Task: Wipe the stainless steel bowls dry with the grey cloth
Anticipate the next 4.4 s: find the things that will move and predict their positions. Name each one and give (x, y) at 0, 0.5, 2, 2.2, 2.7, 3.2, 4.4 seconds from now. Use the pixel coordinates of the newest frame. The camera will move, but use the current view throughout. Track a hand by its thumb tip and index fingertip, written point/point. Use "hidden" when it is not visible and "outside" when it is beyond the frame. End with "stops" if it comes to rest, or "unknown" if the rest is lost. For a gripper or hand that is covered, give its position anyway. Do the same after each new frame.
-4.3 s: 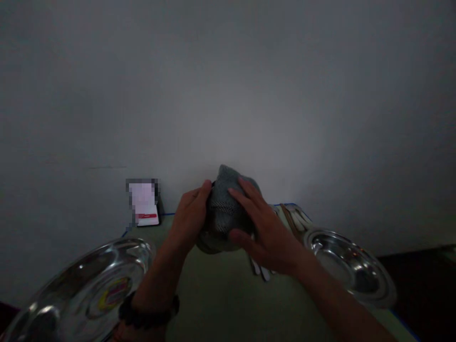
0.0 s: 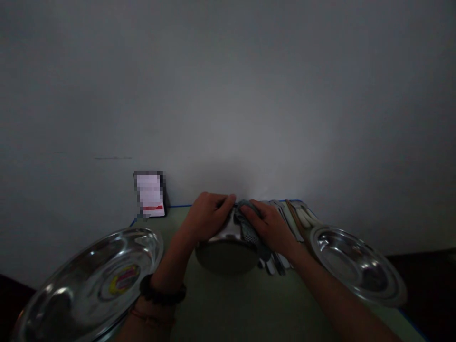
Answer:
deep stainless steel bowl: (228, 242) (225, 236) (225, 240) (221, 236) (225, 233) (222, 241) (228, 232)
left hand: (237, 197)/(221, 215) (228, 192)/(214, 210) (236, 196)/(223, 214) (227, 192)/(212, 209) (225, 191)/(214, 209) (230, 193)/(215, 211) (222, 191)/(215, 207)

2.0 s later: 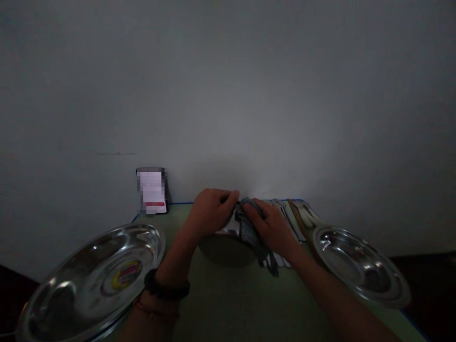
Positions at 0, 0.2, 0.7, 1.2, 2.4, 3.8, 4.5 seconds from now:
deep stainless steel bowl: (228, 237) (225, 233) (228, 231) (226, 238) (231, 229) (227, 236) (222, 229)
left hand: (240, 193)/(226, 211) (231, 189)/(216, 206) (229, 188)/(217, 206) (234, 191)/(218, 208) (225, 189)/(218, 204) (234, 189)/(225, 208) (217, 186)/(214, 205)
right hand: (243, 206)/(249, 220) (244, 205)/(247, 219) (251, 202)/(251, 217) (242, 207)/(247, 221) (252, 201)/(254, 215) (242, 207)/(248, 221) (246, 207)/(246, 219)

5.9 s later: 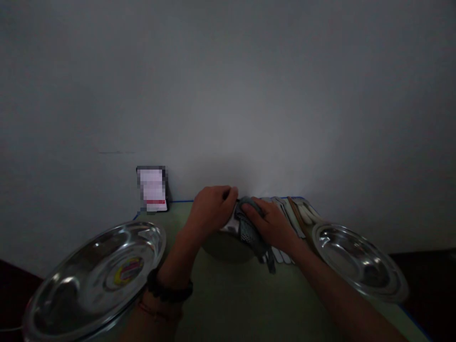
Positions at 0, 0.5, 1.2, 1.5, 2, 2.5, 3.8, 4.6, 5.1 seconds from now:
deep stainless steel bowl: (228, 235) (219, 224) (223, 230) (220, 225) (227, 233) (219, 224) (226, 232) stops
left hand: (235, 188)/(228, 206) (213, 184)/(211, 199) (227, 186)/(214, 203) (218, 183)/(209, 201) (235, 186)/(227, 206) (216, 182)/(210, 201) (235, 186)/(225, 206) (232, 186)/(224, 203) (229, 186)/(219, 207)

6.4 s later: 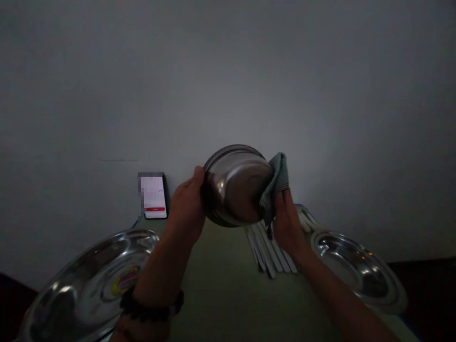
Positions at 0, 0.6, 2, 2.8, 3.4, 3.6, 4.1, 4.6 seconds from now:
deep stainless steel bowl: (236, 186) (242, 185) (236, 183) (246, 191) (257, 212) (258, 211) (241, 209) (228, 195)
grey cloth: (275, 186) (251, 195) (260, 190) (254, 188) (264, 200) (278, 195) (277, 196) (269, 198)
left hand: (204, 168)/(216, 181) (226, 178)/(246, 181) (202, 181)/(224, 169) (235, 177)/(257, 183) (258, 188)/(250, 221) (257, 188)/(246, 223) (224, 172)/(224, 207) (192, 178)/(208, 169)
right hand: (277, 196)/(279, 170) (247, 219)/(243, 193) (251, 211)/(264, 181) (252, 209)/(252, 183) (267, 201)/(264, 180) (277, 195)/(268, 184) (276, 198)/(264, 182) (265, 206)/(259, 182)

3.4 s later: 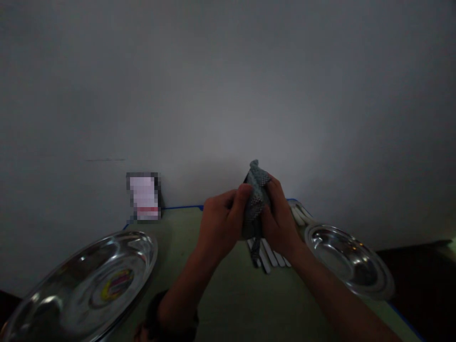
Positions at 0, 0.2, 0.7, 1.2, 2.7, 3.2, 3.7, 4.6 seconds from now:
deep stainless steel bowl: (249, 209) (251, 208) (232, 207) (220, 193) (228, 196) (249, 220) (202, 188) (283, 209)
grey cloth: (256, 197) (271, 191) (267, 193) (261, 194) (256, 197) (269, 193) (231, 249) (260, 263)
left hand: (250, 185)/(242, 219) (249, 185)/(238, 221) (214, 169)/(216, 205) (182, 177)/(199, 167) (194, 182)/(216, 175) (226, 181)/(232, 203) (190, 169)/(189, 186) (258, 228)/(269, 232)
right hand: (260, 198)/(256, 177) (270, 192)/(261, 180) (269, 195)/(256, 178) (258, 203)/(251, 179) (249, 209)/(256, 181) (267, 189)/(256, 186) (233, 232)/(222, 228) (330, 238)/(331, 223)

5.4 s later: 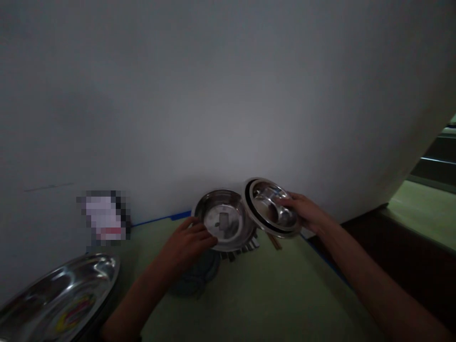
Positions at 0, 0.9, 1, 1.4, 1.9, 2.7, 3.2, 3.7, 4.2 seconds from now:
deep stainless steel bowl: (223, 219) (250, 237) (250, 234) (288, 216) (290, 235) (296, 238) stops
nested shallow steel bowls: (271, 207) (251, 222) (254, 222) (290, 208) (291, 227) (296, 231) stops
shallow steel bowl with colourful sticker: (58, 304) (58, 304) (58, 304) (58, 304) (58, 304) (58, 304) (58, 304) (18, 320) (157, 216)
left hand: (206, 240)/(215, 246) (229, 244)/(232, 242) (226, 234)/(225, 232) (265, 234)/(262, 209) (244, 234)/(252, 230) (214, 226)/(216, 219) (125, 279)/(97, 304) (95, 276)/(86, 286) (160, 244)/(172, 235)
right hand: (275, 202)/(273, 200) (259, 210)/(257, 211) (262, 211)/(259, 211) (296, 204)/(294, 204) (303, 216)/(298, 217) (228, 227)/(225, 216) (185, 266)/(184, 259) (182, 274)/(181, 267) (197, 194)/(185, 212)

